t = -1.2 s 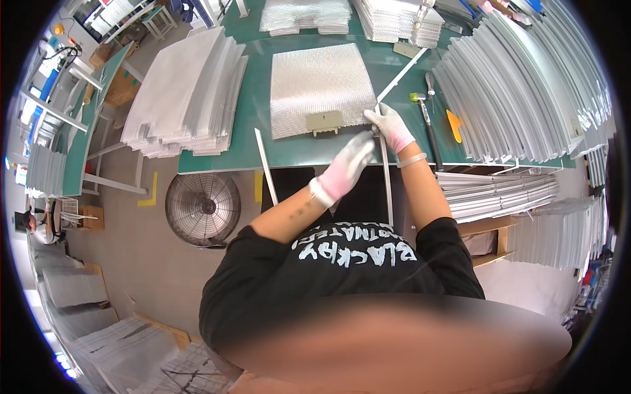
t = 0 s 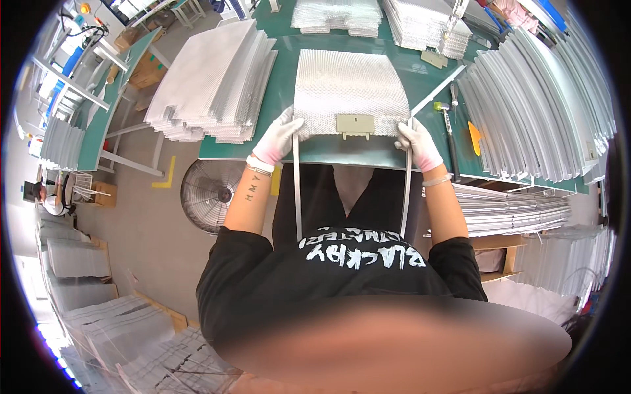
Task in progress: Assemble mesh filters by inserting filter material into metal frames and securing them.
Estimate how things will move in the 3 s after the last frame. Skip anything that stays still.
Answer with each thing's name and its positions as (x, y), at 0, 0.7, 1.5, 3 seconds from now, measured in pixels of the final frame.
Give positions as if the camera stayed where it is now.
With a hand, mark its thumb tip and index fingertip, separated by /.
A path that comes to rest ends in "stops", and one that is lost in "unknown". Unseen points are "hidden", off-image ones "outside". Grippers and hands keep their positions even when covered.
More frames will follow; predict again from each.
silver mesh filter sheet with latch: (350, 94) (297, 40) (354, 24) (356, 81)
bent metal filter frame: (408, 177) (412, 149) (425, 90) (429, 93)
left hand: (298, 118)/(302, 106) (229, 141)/(223, 120) (304, 92)/(300, 81) (277, 63)/(277, 45)
right hand: (398, 123)/(398, 123) (398, 113)/(394, 89) (405, 95)/(405, 86) (438, 65)/(435, 52)

